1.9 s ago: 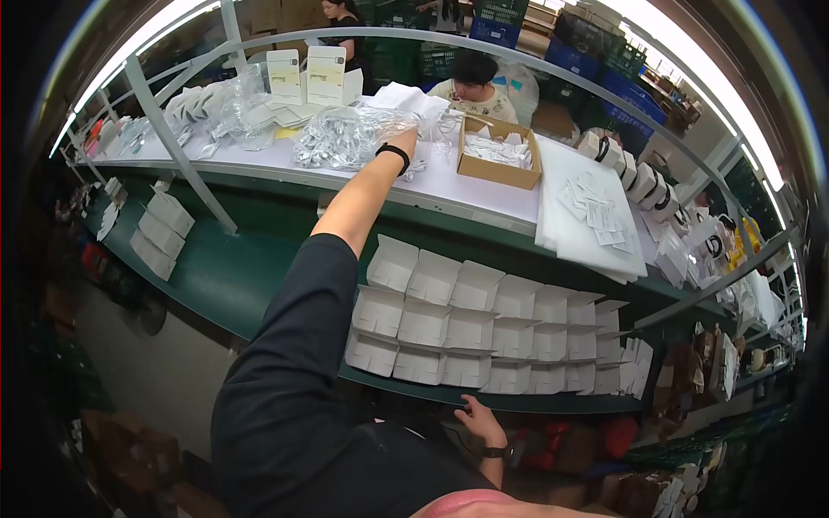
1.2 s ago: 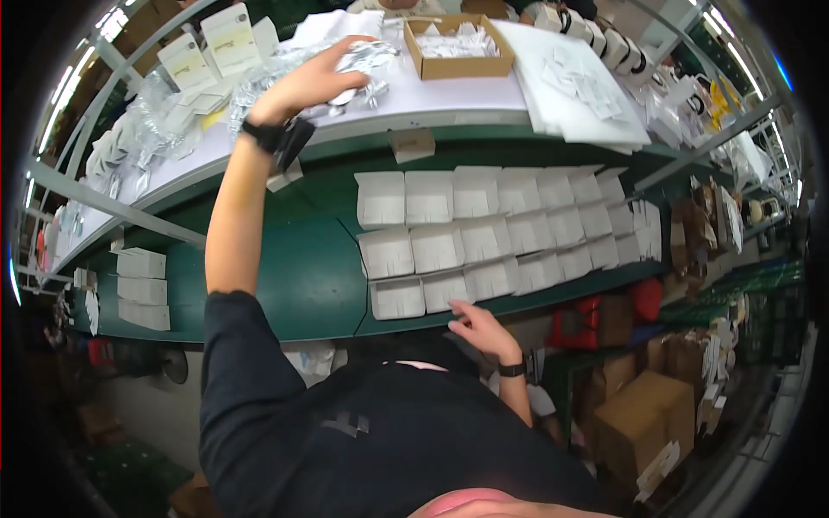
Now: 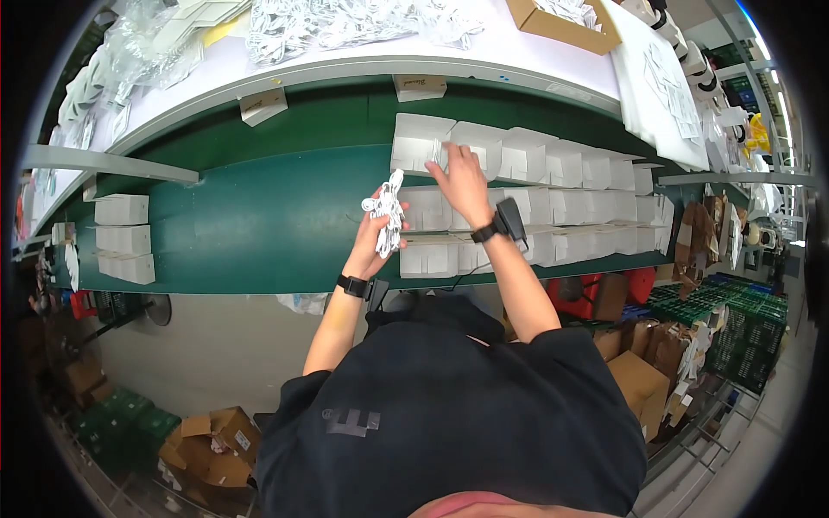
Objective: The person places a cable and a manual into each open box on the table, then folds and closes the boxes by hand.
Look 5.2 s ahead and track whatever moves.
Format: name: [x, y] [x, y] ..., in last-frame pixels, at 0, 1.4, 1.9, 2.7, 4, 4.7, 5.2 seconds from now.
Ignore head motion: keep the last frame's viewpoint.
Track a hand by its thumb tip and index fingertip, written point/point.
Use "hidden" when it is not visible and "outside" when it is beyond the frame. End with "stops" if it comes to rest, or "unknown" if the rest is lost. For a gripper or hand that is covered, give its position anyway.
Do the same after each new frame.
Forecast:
bunch of white coiled cables: [387, 211] [409, 251] [399, 247] [427, 278] [437, 247] [458, 257] [491, 254]
left hand: [388, 216]/[386, 189] [410, 246]/[408, 227] [406, 250]/[400, 226] [433, 279]/[437, 262] [447, 239]/[450, 228] [471, 243]/[474, 218] [501, 238]/[506, 225]
right hand: [437, 160]/[443, 153] [421, 241]/[424, 246] [440, 234]/[440, 242] [441, 279]/[446, 266] [459, 232]/[454, 226] [470, 231]/[464, 227] [526, 209]/[524, 204]

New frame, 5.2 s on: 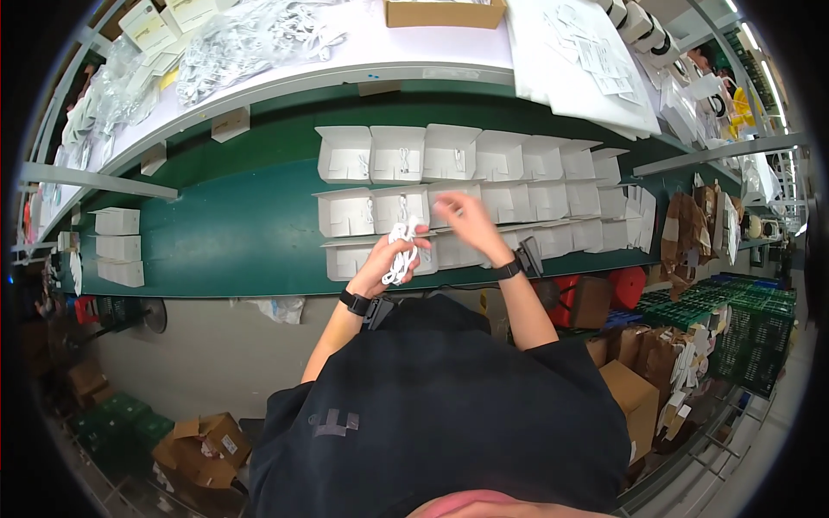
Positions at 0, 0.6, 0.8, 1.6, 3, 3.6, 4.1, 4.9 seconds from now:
bunch of white coiled cables: [400, 254] [432, 253] [437, 255] [464, 274] [473, 220] [484, 218] hidden hidden
left hand: [407, 238]/[418, 225] [429, 238]/[433, 225] [433, 242]/[431, 226] [466, 254]/[469, 263] [467, 208]/[482, 206] [479, 207]/[480, 188] [453, 211]/[452, 195] [334, 50]/[311, 31]
right hand: [439, 207]/[440, 203] [457, 232]/[461, 224] [451, 255]/[449, 250] [482, 268]/[483, 263] [478, 230]/[481, 230] [489, 226]/[490, 216] [556, 194]/[560, 186] [536, 237]/[533, 228]

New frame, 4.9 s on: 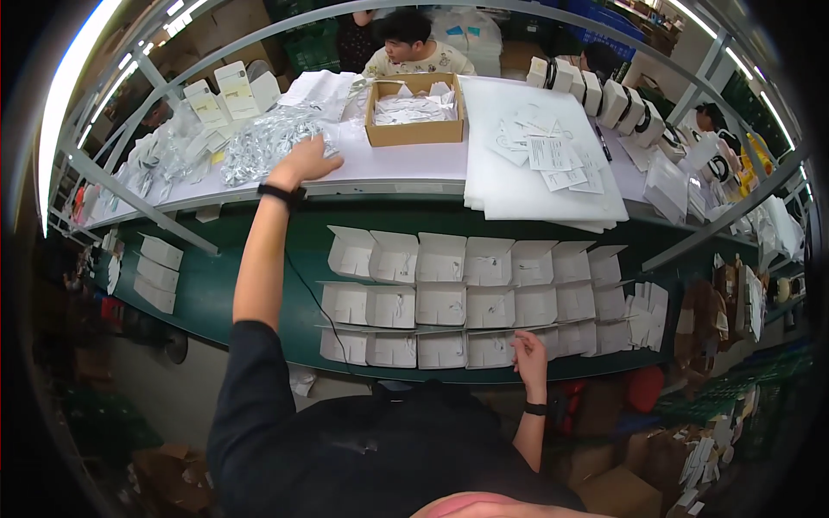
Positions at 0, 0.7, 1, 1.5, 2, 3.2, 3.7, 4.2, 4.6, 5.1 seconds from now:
bunch of white coiled cables: hidden [314, 133] [306, 132] [315, 132] [187, 295] [495, 362] [508, 366] [509, 370] [515, 371] [528, 360]
left hand: [343, 163]/[331, 143] [326, 138]/[314, 131] [311, 139]/[307, 136] [308, 114]/[316, 115] [175, 269]/[187, 247] [492, 341]/[501, 341] [517, 341]/[522, 342] [513, 348]/[522, 348] [519, 355]/[524, 348] [522, 346]/[523, 335]
right hand: [516, 344]/[517, 335] [509, 353]/[508, 344] [509, 354]/[508, 347] [508, 345]/[505, 338] [451, 355]/[448, 341] [547, 316]/[549, 312] [524, 357]/[529, 355] [541, 360]/[544, 360] [532, 371]/[528, 367] [536, 378]/[535, 379]

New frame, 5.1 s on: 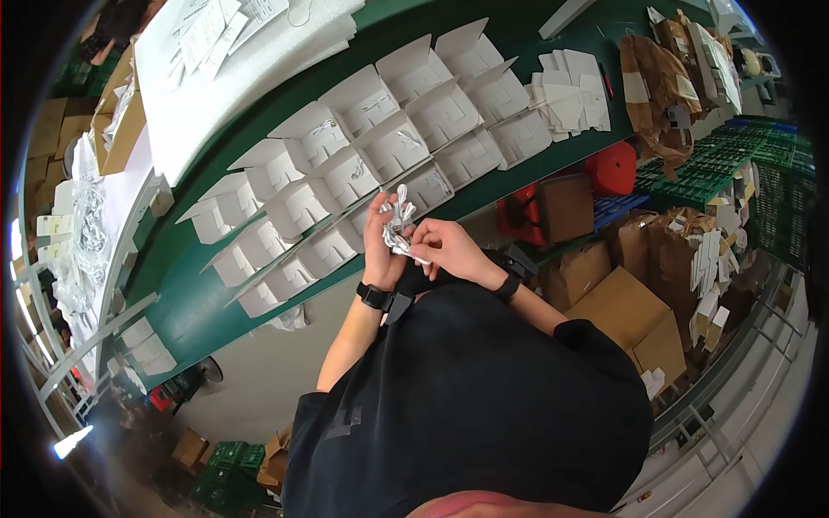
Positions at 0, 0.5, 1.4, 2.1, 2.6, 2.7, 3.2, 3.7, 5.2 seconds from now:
bunch of white coiled cables: [398, 227] [395, 223] [389, 215] [359, 194] [365, 195] [369, 194] [404, 206] [398, 220] [407, 195]
white coiled cable: hidden hidden hidden hidden [400, 148] [438, 99] [479, 60] stops
left hand: [385, 212]/[384, 194] [387, 214]/[388, 190] [391, 208]/[384, 185] [367, 198]/[356, 172] [377, 192]/[367, 166] [380, 192]/[371, 164] [409, 213]/[404, 174] [402, 205]/[403, 185] [413, 194]/[411, 199]
right hand: [413, 248]/[416, 246] [462, 181]/[465, 176] [438, 148]/[444, 140] [419, 98]/[429, 90] [406, 149]/[405, 151] [435, 101]/[434, 104] [413, 183]/[404, 168] [480, 136]/[485, 120] [496, 161]/[498, 155]

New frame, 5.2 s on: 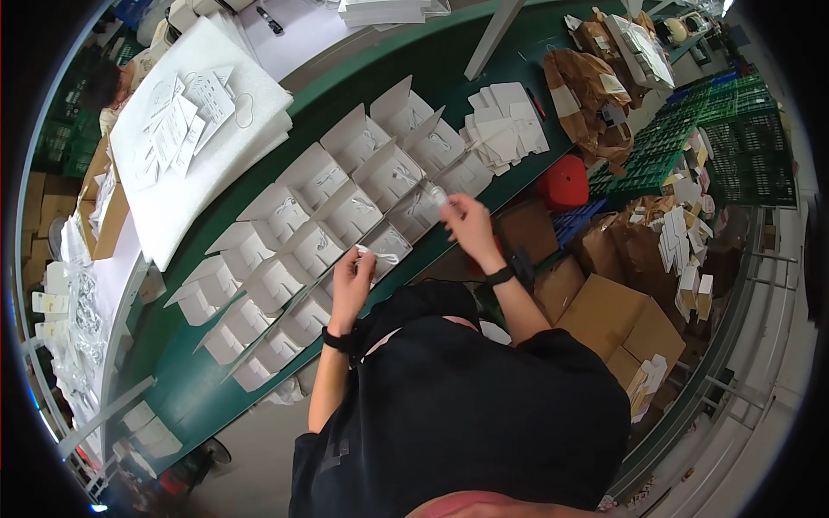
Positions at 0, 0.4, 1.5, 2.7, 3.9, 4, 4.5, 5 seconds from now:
bunch of white coiled cables: [368, 256] [251, 280] hidden hidden hidden hidden hidden hidden
stack of small white folded manuals: hidden hidden hidden [65, 180] [202, 374] [199, 382] [240, 390] [215, 378]
left hand: [373, 255]/[372, 260] [239, 284]/[257, 272] [79, 273]/[72, 272] [84, 182]/[79, 176] [204, 383]/[201, 368] [205, 388]/[202, 375] [243, 387]/[244, 378] [211, 379]/[212, 371]
right hand: [442, 209]/[444, 203] [453, 213]/[453, 202] [414, 275]/[413, 258] [418, 265]/[418, 249] [216, 356]/[215, 354] [228, 347]/[227, 345] [232, 391]/[226, 380] [225, 384]/[225, 373]

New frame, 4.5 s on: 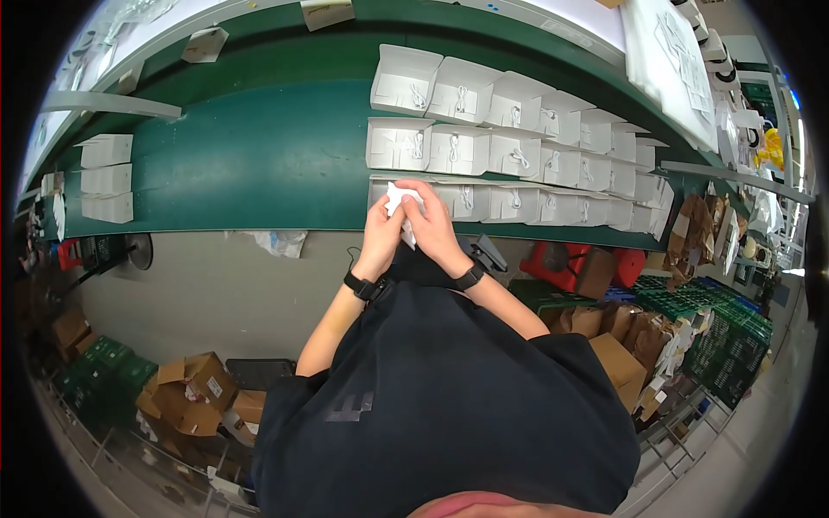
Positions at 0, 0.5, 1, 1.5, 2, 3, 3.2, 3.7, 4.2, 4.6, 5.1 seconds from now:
stack of small white folded manuals: [403, 205] [370, 165] [351, 153] [341, 176] [318, 208] [393, 178] [419, 173] [428, 157] [438, 214] [432, 221] [451, 233]
left hand: [406, 205]/[411, 197] [362, 163]/[368, 155] [342, 149]/[350, 142] [340, 175]/[345, 168] [315, 204]/[319, 196] [391, 174]/[398, 167] [419, 168]/[424, 162] [431, 154]/[436, 149] [445, 211]/[448, 200] [438, 217]/[440, 211] [459, 230]/[460, 226]
right hand: [404, 199]/[399, 180] [392, 184]/[397, 173] [415, 91]/[420, 86] [406, 200]/[409, 197] [402, 149]/[400, 151] [445, 162]/[451, 161] [432, 171]/[435, 169] [464, 114]/[463, 125] [448, 207]/[450, 210] [463, 207]/[461, 206] [480, 221]/[481, 218]

